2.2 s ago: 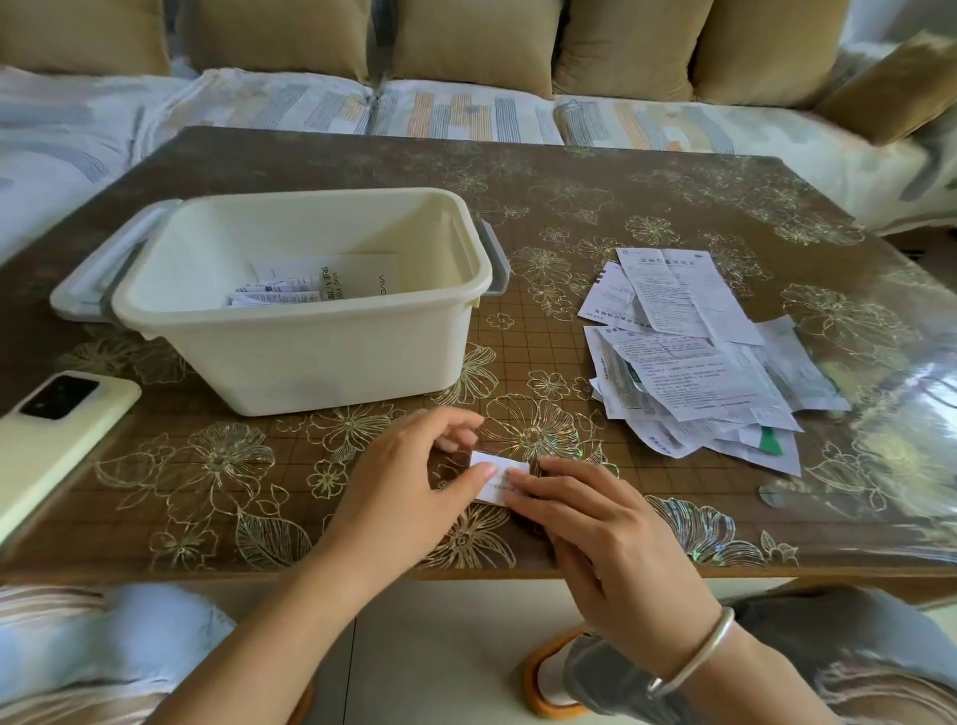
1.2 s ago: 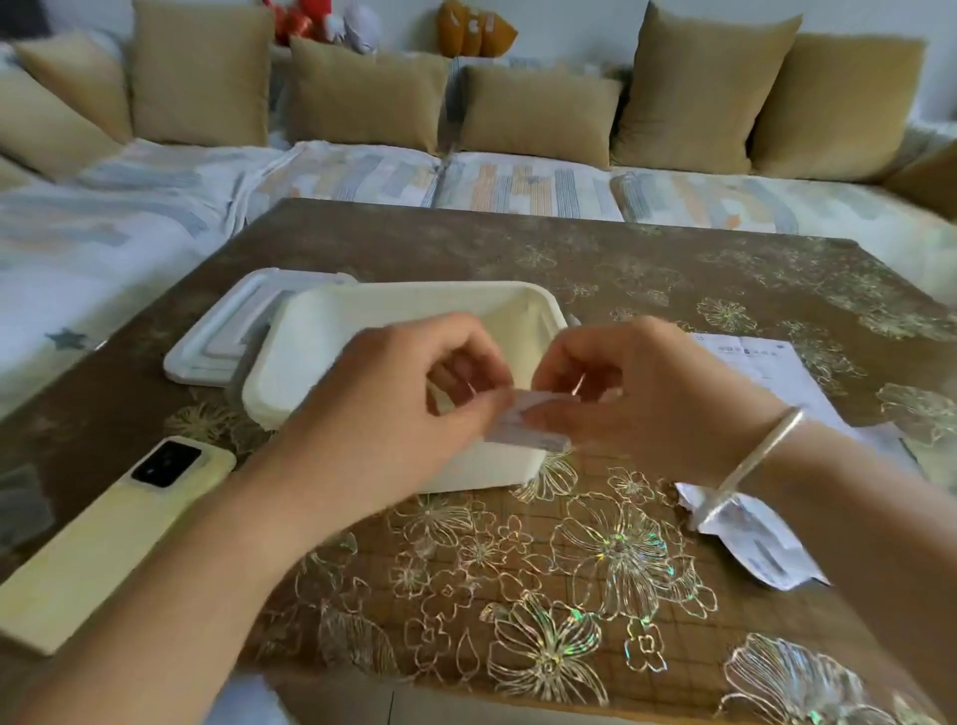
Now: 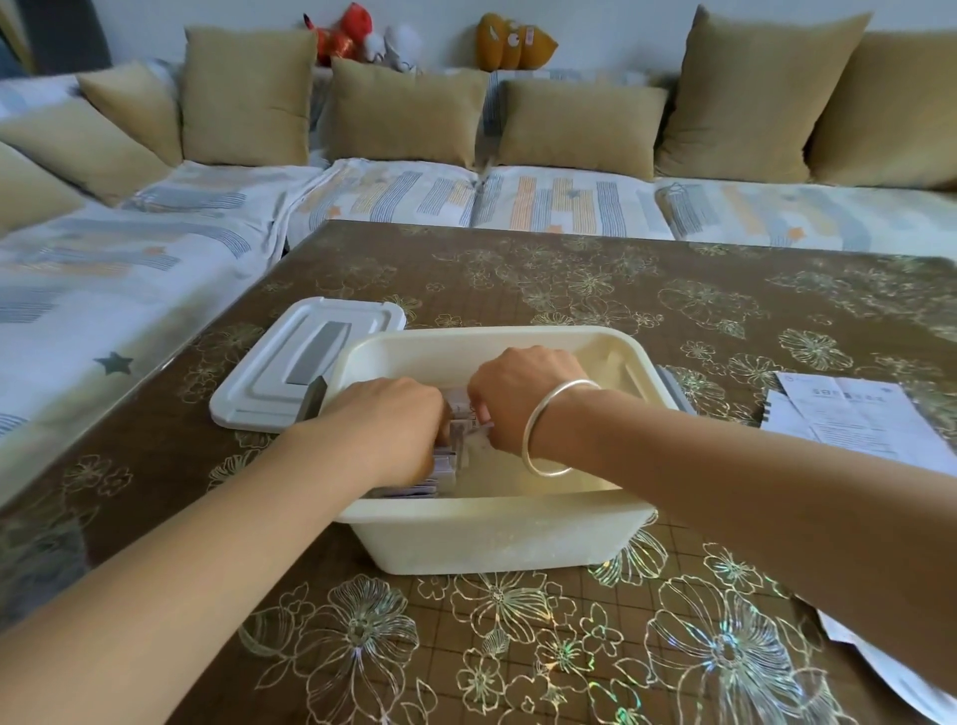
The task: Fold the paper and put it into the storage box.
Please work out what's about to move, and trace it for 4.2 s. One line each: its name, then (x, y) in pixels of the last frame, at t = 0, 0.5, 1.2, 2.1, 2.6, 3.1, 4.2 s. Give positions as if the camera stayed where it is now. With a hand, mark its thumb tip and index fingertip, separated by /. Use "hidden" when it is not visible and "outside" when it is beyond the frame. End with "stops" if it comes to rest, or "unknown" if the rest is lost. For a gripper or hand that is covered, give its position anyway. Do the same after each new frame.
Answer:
left hand: (414, 435)/(441, 439) (408, 434)/(450, 433) (390, 388)/(419, 403) (833, 666)/(892, 700) (776, 677)/(739, 562) outside/(755, 671) (679, 698)/(658, 581)
right hand: (487, 401)/(479, 395) (475, 415)/(469, 408) (427, 421)/(442, 430) (865, 705)/(860, 610) (942, 699)/(938, 706) (850, 709)/(836, 643) outside/(809, 639)

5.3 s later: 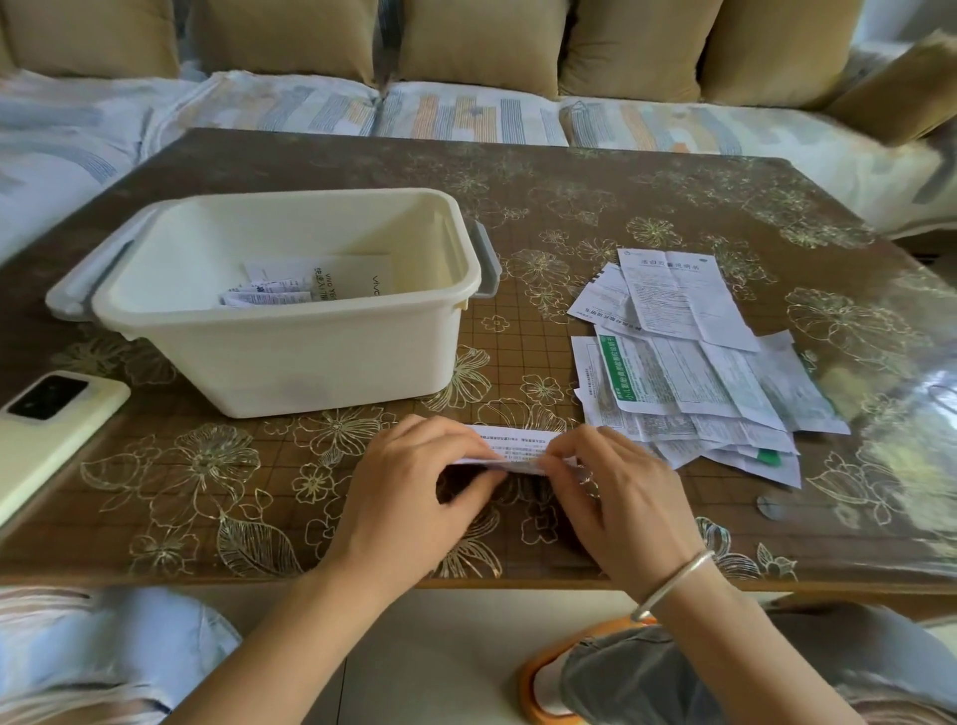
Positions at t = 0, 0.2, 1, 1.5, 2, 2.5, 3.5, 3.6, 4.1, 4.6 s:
white printed leaflet: (511, 448) (515, 446) (519, 446) (514, 439) (487, 425) (482, 443) (372, 314) (355, 255) (310, 285) (313, 286)
left hand: (504, 467)/(496, 452) (495, 430)/(482, 431) (488, 448)/(492, 429) (510, 452)/(507, 429) (498, 452)/(481, 440) (467, 442)/(466, 434) (357, 303)/(353, 290) (281, 223)/(295, 222) (236, 284)/(277, 289) (237, 289)/(280, 295)
right hand: (549, 453)/(552, 459) (537, 433)/(550, 424) (511, 456)/(535, 410) (514, 438)/(542, 438) (526, 473)/(489, 452) (531, 486)/(487, 461) (357, 302)/(366, 293) (354, 239)/(355, 231) (313, 265)/(310, 265) (316, 263)/(313, 259)

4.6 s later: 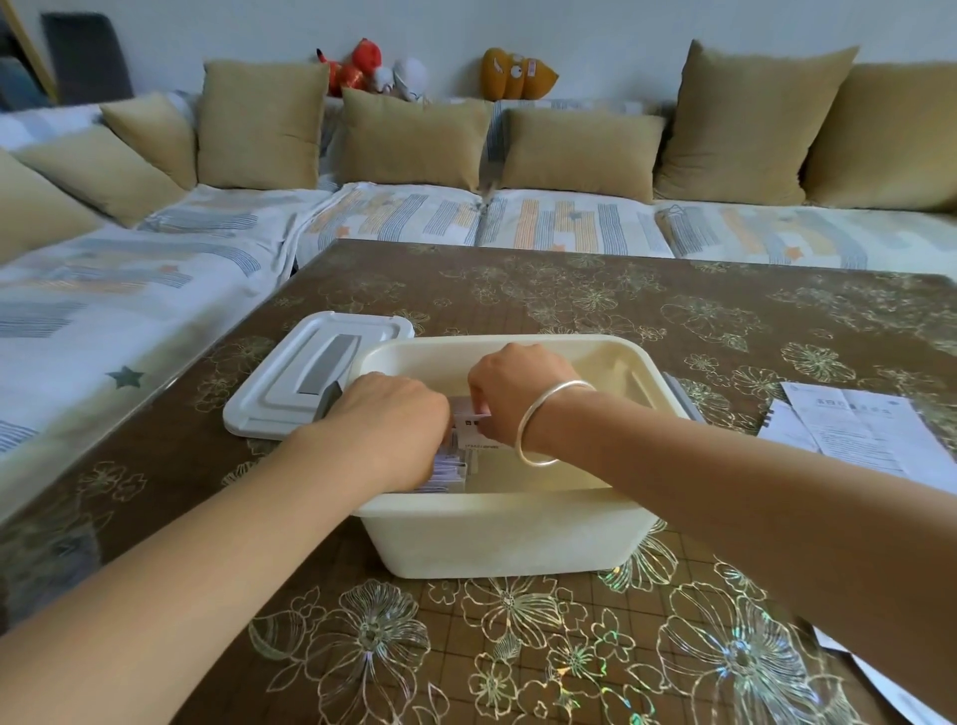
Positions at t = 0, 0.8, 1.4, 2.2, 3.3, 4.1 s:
white printed leaflet: (477, 425) (422, 424) hidden hidden hidden hidden
leaflet with green header: outside outside outside (939, 609) (814, 676) (775, 656)
left hand: (414, 432)/(444, 432) (352, 358)/(419, 377) (627, 446)/(680, 482) (690, 632)/(751, 553) (744, 690)/(707, 641) (701, 668)/(749, 633)
right hand: (485, 403)/(478, 395) (446, 429)/(429, 436) (848, 497)/(816, 480) outside outside outside/(803, 697)

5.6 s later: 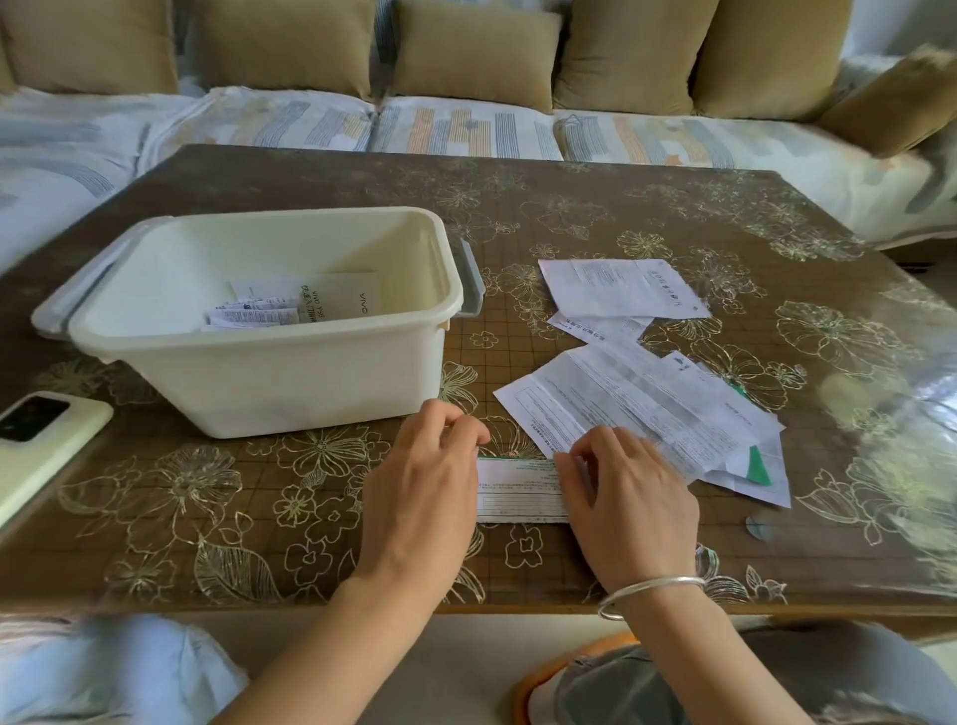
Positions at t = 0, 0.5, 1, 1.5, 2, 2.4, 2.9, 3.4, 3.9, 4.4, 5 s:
leaflet with green header: (520, 490) (527, 491) (527, 489) (481, 478) (472, 493) (478, 465) (335, 219) (296, 282) (269, 286) (253, 304) (264, 300)
left hand: (469, 469)/(476, 447) (494, 492)/(498, 469) (527, 505)/(517, 460) (516, 526)/(498, 417) (471, 479)/(469, 434) (472, 459)/(466, 452) (245, 242)/(266, 255) (251, 305)/(268, 313) (225, 285)/(235, 305) (135, 227)/(215, 234) (339, 261)/(403, 268)
right hand: (563, 451)/(579, 466) (557, 449)/(563, 444) (518, 477)/(569, 455) (510, 545)/(492, 496) (498, 521)/(485, 507) (470, 481)/(450, 445) (344, 212)/(346, 205) (322, 243)/(322, 260) (296, 272)/(298, 273) (256, 268)/(263, 279) (581, 266)/(565, 263)

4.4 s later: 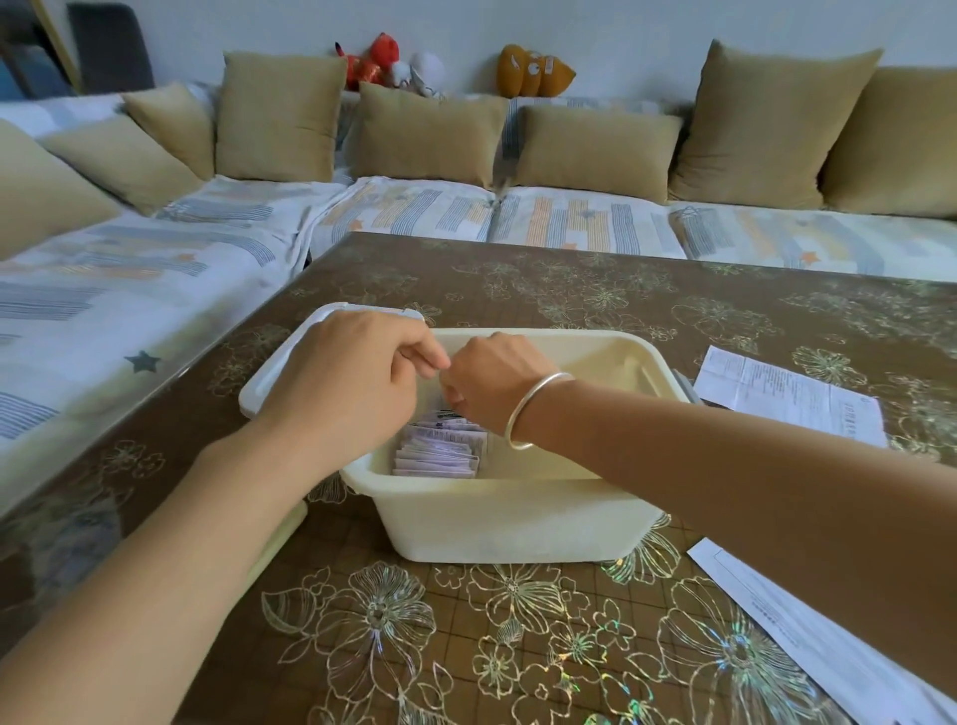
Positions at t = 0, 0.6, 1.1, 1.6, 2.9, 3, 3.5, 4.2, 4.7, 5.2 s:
large white printed leaflet: (800, 631) (800, 631) (887, 619) (870, 676) outside outside outside outside outside (765, 719)
left hand: (386, 351)/(452, 360) (605, 416)/(675, 430) (742, 622)/(804, 588) (752, 668)/(749, 624) (716, 689)/(739, 688) (762, 707)/(745, 693) outside/(735, 693) outside/(748, 697) outside/(767, 686) outside/(727, 637)
right hand: (455, 379)/(454, 387) (851, 428)/(834, 425) outside/(817, 652) (926, 702)/(932, 715) outside/(835, 719) outside outside/(851, 689) (781, 720)/(800, 642) (803, 672)/(839, 698) outside

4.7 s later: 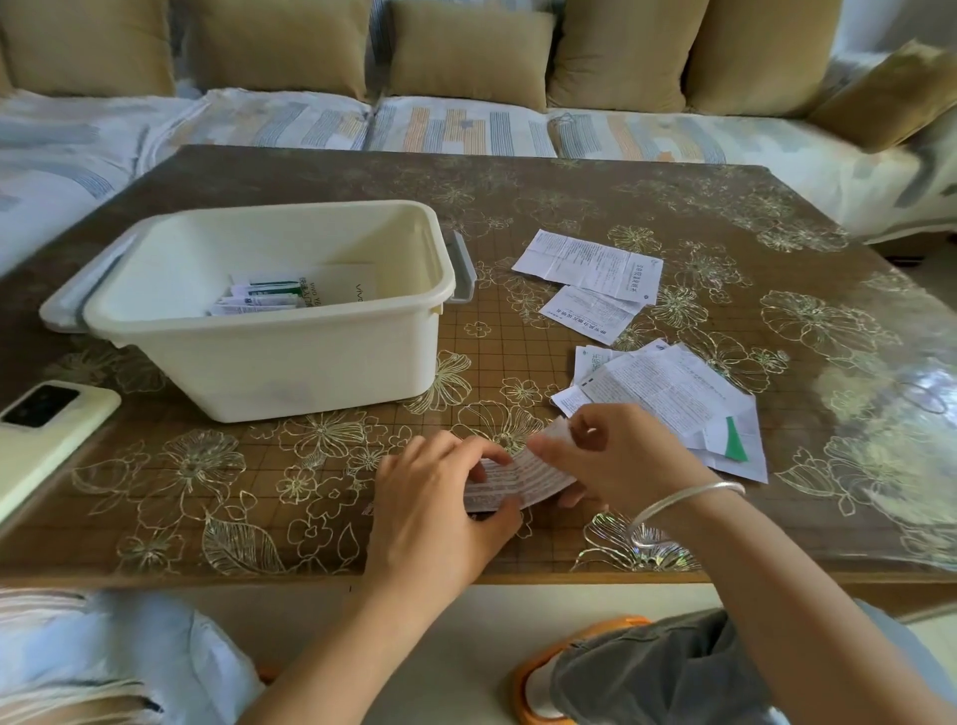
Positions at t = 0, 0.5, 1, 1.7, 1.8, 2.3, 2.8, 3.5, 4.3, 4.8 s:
large white printed leaflet: (523, 474) (484, 467) (476, 483) (371, 359) (327, 315) (324, 285) (283, 279) (261, 285) hidden hidden
creased white printed leaflet: (667, 390) (667, 390) (667, 390) (667, 390) (667, 390) hidden hidden hidden (665, 393) (614, 421)
left hand: (523, 496)/(511, 459) (505, 492)/(487, 433) (472, 488)/(473, 436) (372, 364)/(359, 350) (334, 313)/(318, 307) (264, 283)/(300, 270) (245, 278)/(252, 300) (182, 229)/(227, 238) (564, 376)/(596, 392) (518, 450)/(561, 435)
right hand: (518, 434)/(555, 453) (526, 521)/(497, 492) (513, 518)/(492, 500) (386, 357)/(372, 342) (341, 303)/(334, 301) (349, 251)/(339, 253) (297, 262)/(296, 261) (289, 271)/(265, 285) (616, 448)/(630, 399) (615, 480)/(609, 488)

